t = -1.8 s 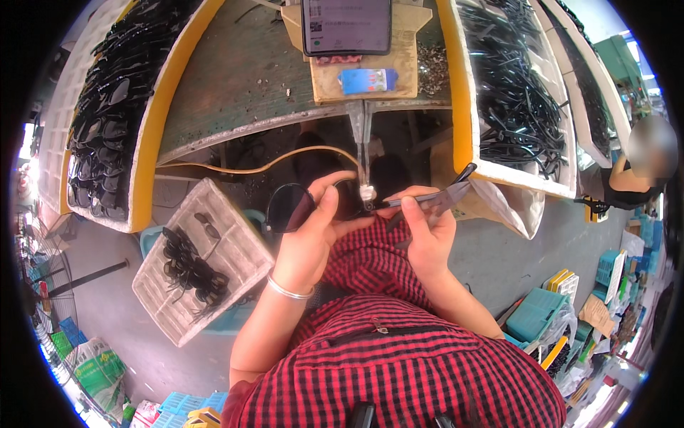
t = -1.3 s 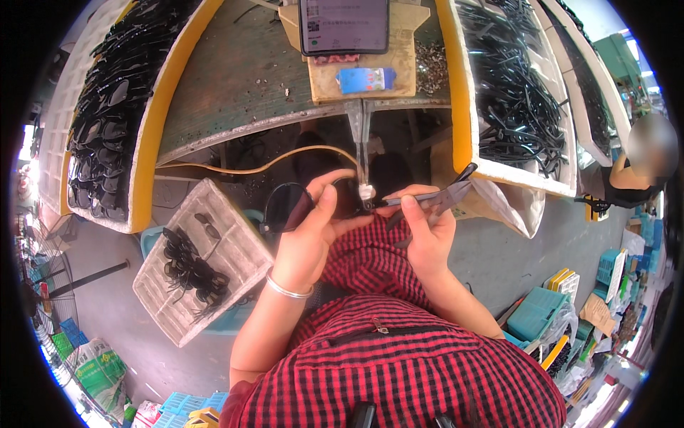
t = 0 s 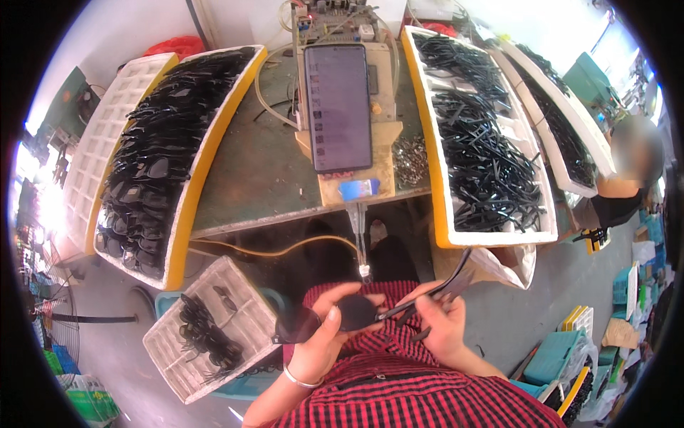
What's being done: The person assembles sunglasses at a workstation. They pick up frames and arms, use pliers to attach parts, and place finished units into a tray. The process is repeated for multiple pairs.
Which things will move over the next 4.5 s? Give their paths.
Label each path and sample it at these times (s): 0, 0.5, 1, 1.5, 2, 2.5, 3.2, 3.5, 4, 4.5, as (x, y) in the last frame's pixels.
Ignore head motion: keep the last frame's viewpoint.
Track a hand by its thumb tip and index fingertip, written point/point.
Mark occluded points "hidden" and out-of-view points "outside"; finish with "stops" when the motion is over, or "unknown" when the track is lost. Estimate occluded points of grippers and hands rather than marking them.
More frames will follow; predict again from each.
pliers: (447, 293) (513, 234) (479, 286) (427, 301) (439, 157) (467, 265) (421, 317) (423, 326) (411, 314) (406, 276)
black sunglasses: (326, 319) (265, 277) (327, 280) (324, 297) (257, 240) (250, 164) (257, 183) stops
black sunglasses: (226, 299) (226, 299) (226, 299) (226, 299) (226, 299) (226, 299) (223, 293) (229, 294) (326, 330) (328, 282)
black temple arm: hidden hidden hidden hidden hidden hidden hidden hidden (394, 303) (411, 261)
left hand: (335, 308)/(357, 285) (257, 261)/(276, 229) (340, 259)/(366, 243) (345, 275)/(371, 257) (264, 237)/(258, 222) (270, 180)/(253, 166) (227, 294)/(223, 299) (228, 299)/(229, 298) (319, 348)/(333, 339) (340, 278)/(345, 262)
right hand: (421, 299)/(414, 294) (517, 213)/(504, 214) (464, 291)/(469, 259) (437, 305)/(426, 279) (450, 170)/(450, 153) (446, 277)/(450, 249) (419, 329)/(405, 319) (415, 351)/(407, 330) (381, 334)/(372, 316) (387, 281)/(387, 282)

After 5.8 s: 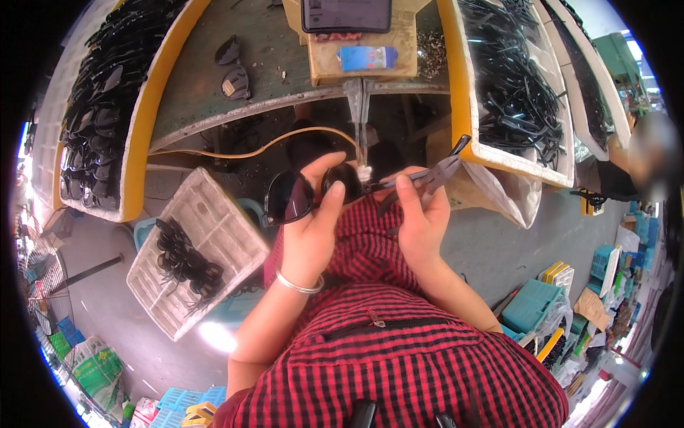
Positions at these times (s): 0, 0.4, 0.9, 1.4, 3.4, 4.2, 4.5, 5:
pliers: (430, 183) (431, 184) (432, 184) hidden (423, 246) (495, 109) (464, 32) (478, 185)
black sunglasses: (313, 193) (313, 192) (312, 193) (312, 193) (271, 241) (185, 196) (208, 63) (226, 58)
left hand: (336, 186)/(338, 159) (337, 186)/(337, 158) (340, 187)/(338, 158) (339, 186)/(338, 158) (292, 213)/(321, 197) (196, 157)/(216, 169) (218, 74)/(196, 79) (237, 66)/(214, 76)

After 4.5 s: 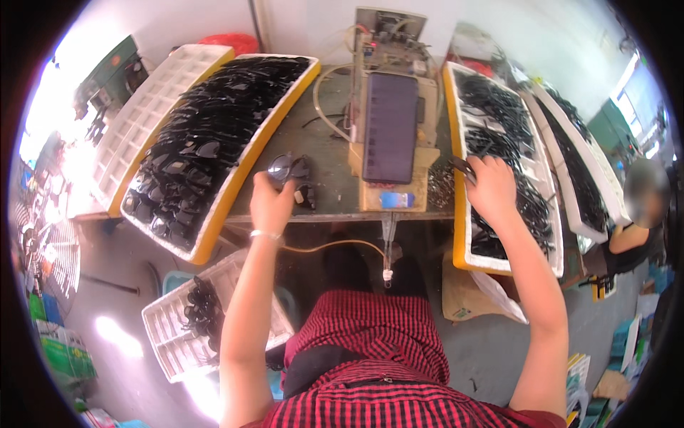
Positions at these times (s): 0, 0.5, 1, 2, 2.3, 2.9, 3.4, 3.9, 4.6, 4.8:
pliers: (464, 168) (464, 281) (445, 328) (454, 341) (434, 309) (429, 295) (440, 289) stops
black sunglasses: (284, 171) (297, 172) (306, 184) stops
black sunglasses: hidden hidden (209, 307) (232, 310) (329, 363) (349, 286) stops
black temple arm: hidden hidden hidden hidden (381, 309) (428, 285) stops
left hand: (290, 182)/(272, 180) (303, 180)/(285, 182) (224, 305)/(219, 301) (221, 317)/(221, 313) (302, 372)/(313, 368) (360, 280)/(370, 271) (357, 270)/(369, 261) stops
right hand: (471, 179)/(472, 166) (450, 299)/(445, 278) (448, 334)/(426, 327) (447, 349)/(438, 334) (415, 332)/(404, 305) (409, 290)/(407, 287) (413, 286)/(411, 280) stops

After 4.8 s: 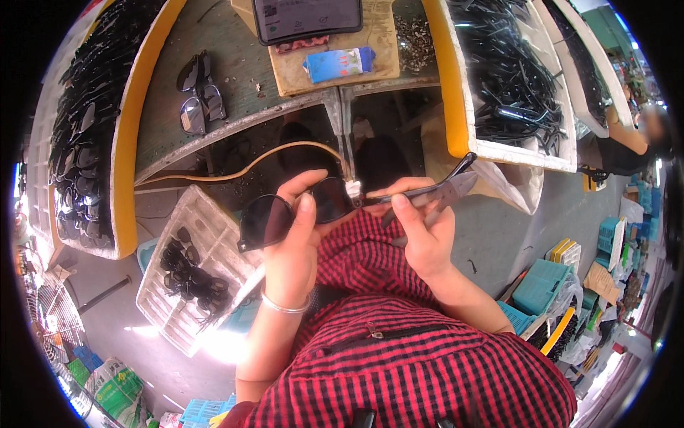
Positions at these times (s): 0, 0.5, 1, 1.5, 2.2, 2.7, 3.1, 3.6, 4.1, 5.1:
pliers: (440, 199) (439, 192) (428, 224) (530, 143) (424, 256) (464, 69) (470, 72) (473, 216) (452, 221) (445, 224)
black sunglasses: (297, 212) (299, 208) (283, 259) (228, 257) (250, 258) (146, 152) (178, 89) hidden hidden (171, 106)
black temple arm: (425, 189) (423, 186) (411, 215) hidden hidden hidden hidden hidden hidden hidden
left hand: (304, 194)/(321, 172) (304, 192)/(321, 171) (285, 248)/(299, 214) (225, 250)/(232, 198) (251, 238)/(299, 209) (157, 137)/(163, 141) (191, 84)/(162, 105) unknown
right hand: (398, 198)/(392, 188) (399, 194)/(392, 184) (403, 221)/(389, 213) (535, 125)/(510, 121) (432, 269)/(424, 230) (466, 91)/(471, 65) (469, 93)/(480, 55) (451, 232)/(468, 197) (432, 238)/(445, 208) (425, 240)/(429, 210)

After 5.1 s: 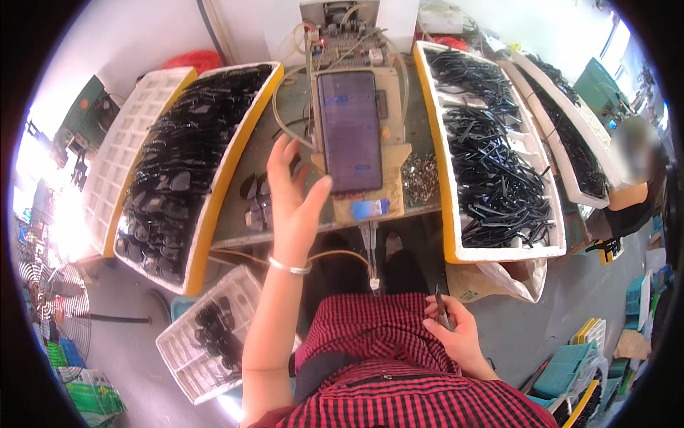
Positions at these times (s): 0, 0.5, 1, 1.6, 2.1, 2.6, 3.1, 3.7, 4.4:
pliers: (442, 311) (443, 312) (442, 312) (444, 311) (438, 314) (443, 315) (432, 309) (427, 322) (427, 321)
black sunglasses: hidden hidden hidden hidden hidden hidden (219, 334) (241, 338) (329, 344)
left hand: (325, 179)/(284, 137) (348, 183)/(296, 136) (339, 150)/(283, 116) (317, 110)/(277, 91) (346, 182)/(292, 145) (250, 253)/(219, 234) (224, 334)/(221, 333) (222, 313)/(221, 314) (332, 351)/(341, 320)
right hand: (427, 323)/(431, 302) (426, 323)/(431, 302) (425, 323)/(430, 301) (429, 323)/(434, 302) (422, 326)/(426, 305) (425, 327)/(429, 304) (421, 327)/(420, 306) (415, 334)/(416, 318) (392, 332)/(388, 323)

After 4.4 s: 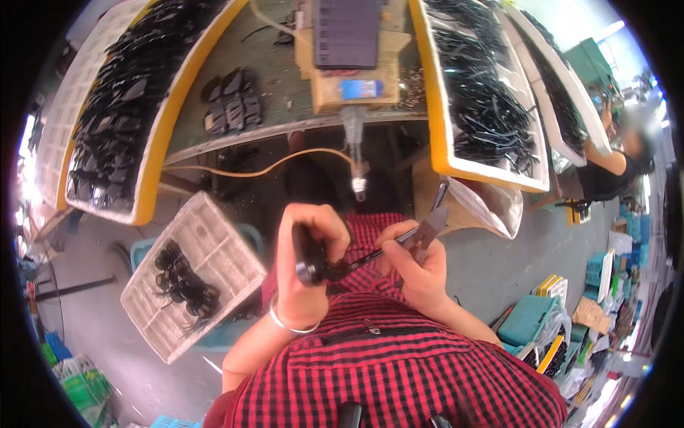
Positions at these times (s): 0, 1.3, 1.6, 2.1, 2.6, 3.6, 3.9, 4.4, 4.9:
pliers: (423, 235) (421, 198) (423, 198) (424, 198) (425, 198) (502, 176) (451, 221) (397, 235) (448, 113)
black sunglasses: (315, 257) (315, 198) (316, 198) (314, 197) (313, 197) (247, 239) (274, 219) (277, 211) (237, 211)
black temple arm: (404, 238) (411, 192) (412, 193) (412, 194) (412, 194) hidden hidden hidden hidden
left hand: (321, 266)/(328, 226) (327, 179)/(335, 168) (327, 181)/(336, 168) (326, 180)/(335, 167) (326, 179)/(334, 167) (246, 216)/(276, 179) (285, 186)/(321, 187) (290, 166)/(336, 180) (245, 181)/(259, 179)
right hand: (383, 247)/(378, 238) (391, 197)/(387, 193) (392, 197)/(388, 192) (393, 197)/(387, 193) (393, 196)/(388, 193) (496, 151)/(478, 150) (430, 240)/(434, 201) (411, 242)/(404, 210) (451, 130)/(456, 104)

